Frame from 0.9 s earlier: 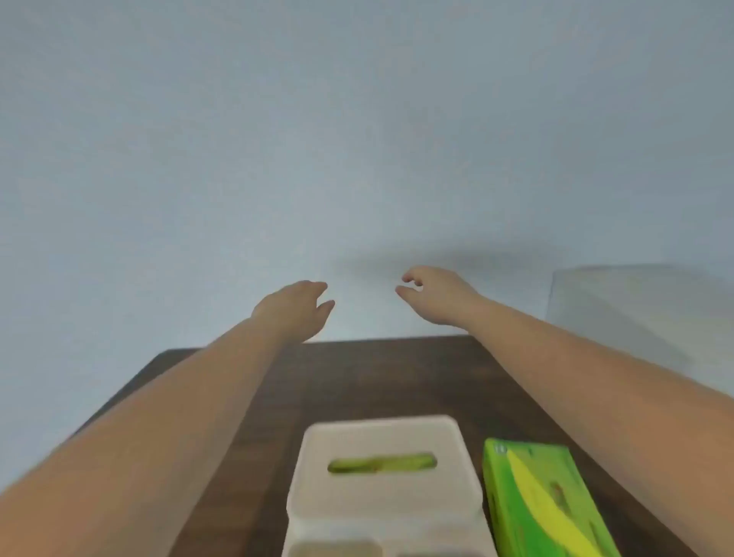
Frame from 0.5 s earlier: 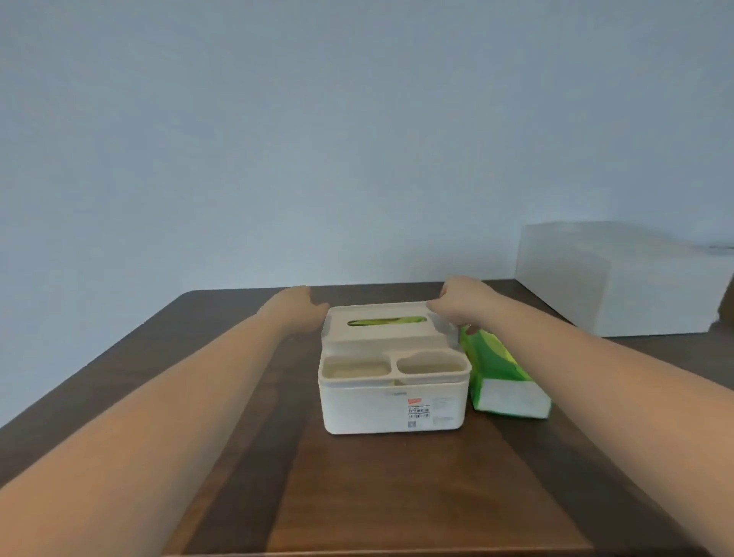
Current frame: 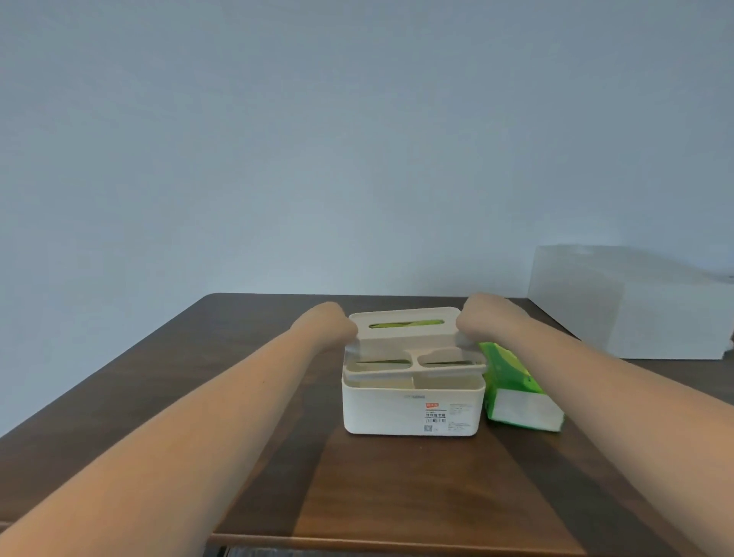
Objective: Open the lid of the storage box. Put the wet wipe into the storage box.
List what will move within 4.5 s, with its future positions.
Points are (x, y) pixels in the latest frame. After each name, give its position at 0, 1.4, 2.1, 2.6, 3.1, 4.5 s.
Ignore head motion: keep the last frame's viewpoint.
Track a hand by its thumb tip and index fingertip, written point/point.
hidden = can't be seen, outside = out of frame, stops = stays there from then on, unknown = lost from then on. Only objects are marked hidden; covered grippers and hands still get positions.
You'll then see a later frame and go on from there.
white slotted box lid: (411, 341) (258, 370) (279, 369) stops
green wet wipe pack, crumpled: (406, 325) (406, 325) (402, 339) (396, 291) (366, 259) (370, 312)
green wet wipe pack, white end: (520, 388) (520, 388) (520, 388) (517, 386) (517, 370) (409, 340)
left hand: (337, 334)/(338, 336) (208, 344)/(206, 349) (367, 340)/(368, 330) (358, 268)/(357, 278) (329, 275)/(337, 282) (296, 320)/(290, 296)
right hand: (476, 334)/(477, 337) (315, 338)/(314, 345) (470, 314)/(474, 313) (472, 364)/(500, 331) (487, 353)/(506, 316) (358, 331)/(345, 308)

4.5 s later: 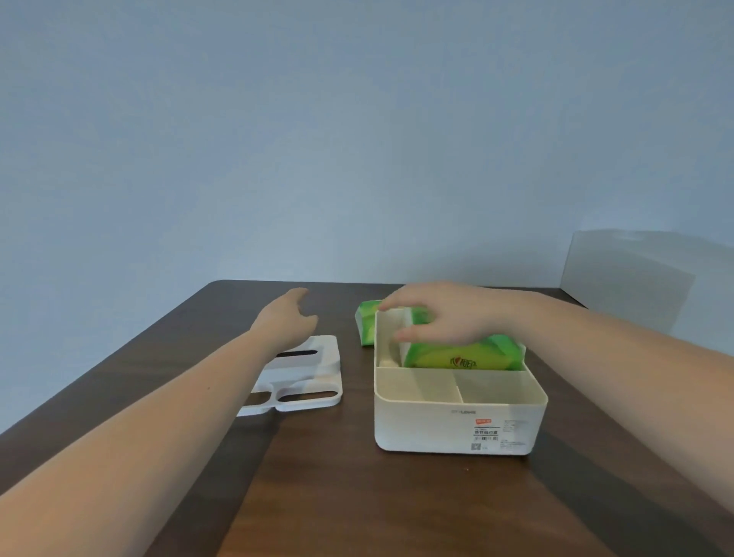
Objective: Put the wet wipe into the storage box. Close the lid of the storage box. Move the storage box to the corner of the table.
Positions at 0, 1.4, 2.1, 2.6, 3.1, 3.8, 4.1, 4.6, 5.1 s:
white storage box base: (456, 400) (456, 400) (456, 400) (456, 400) (456, 400) (450, 406) (452, 405) (453, 400) (521, 364)
white slotted box lid: (292, 373) (403, 306) (452, 353) (451, 351) (450, 351) (453, 355) (456, 354) (463, 349) (529, 318)
green wet wipe pack, white end: (462, 348) (471, 342) (471, 342) (471, 342) (471, 342) (474, 354) (477, 355) (492, 344) (564, 303)
left hand: (313, 314)/(304, 286) (331, 296)/(318, 296) (367, 342)/(379, 338) (375, 333)/(386, 310) (375, 323)/(380, 329) (384, 357)/(399, 367) (382, 355)/(405, 366) (384, 356)/(404, 358) (464, 327)/(483, 328)
right hand: (392, 331)/(374, 303) (463, 289)/(467, 288) (520, 343)/(519, 346) (524, 351)/(520, 351) (514, 340)/(518, 352) (514, 376)/(498, 382) (517, 364)/(500, 374) (526, 397)/(496, 385) (572, 346)/(556, 343)

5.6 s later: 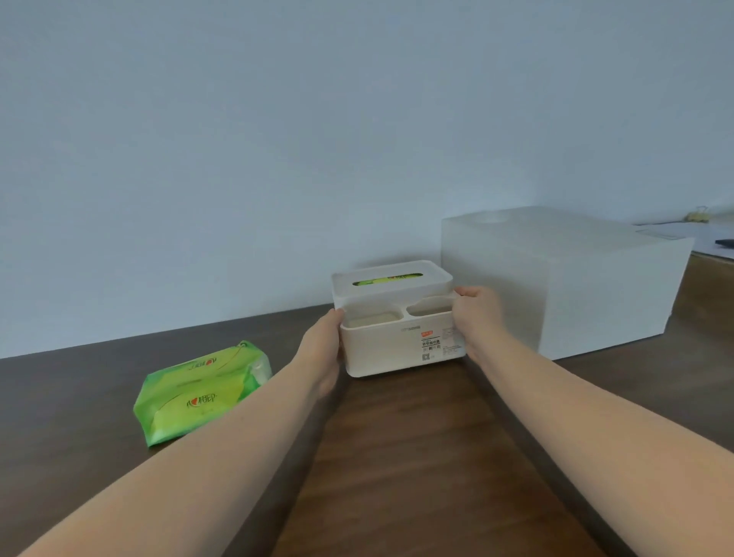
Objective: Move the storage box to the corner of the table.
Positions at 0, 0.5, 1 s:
white storage box base: (401, 335) (419, 309) (418, 307)
white slotted box lid: (393, 293) (413, 272) (412, 271)
green wet wipe pack, white end: (388, 279) (409, 261) (408, 261)
left hand: (342, 315)/(361, 315) (371, 281)/(374, 278) (361, 313)/(376, 320)
right hand: (449, 303)/(432, 302) (473, 284)/(466, 270) (473, 275)/(468, 264)

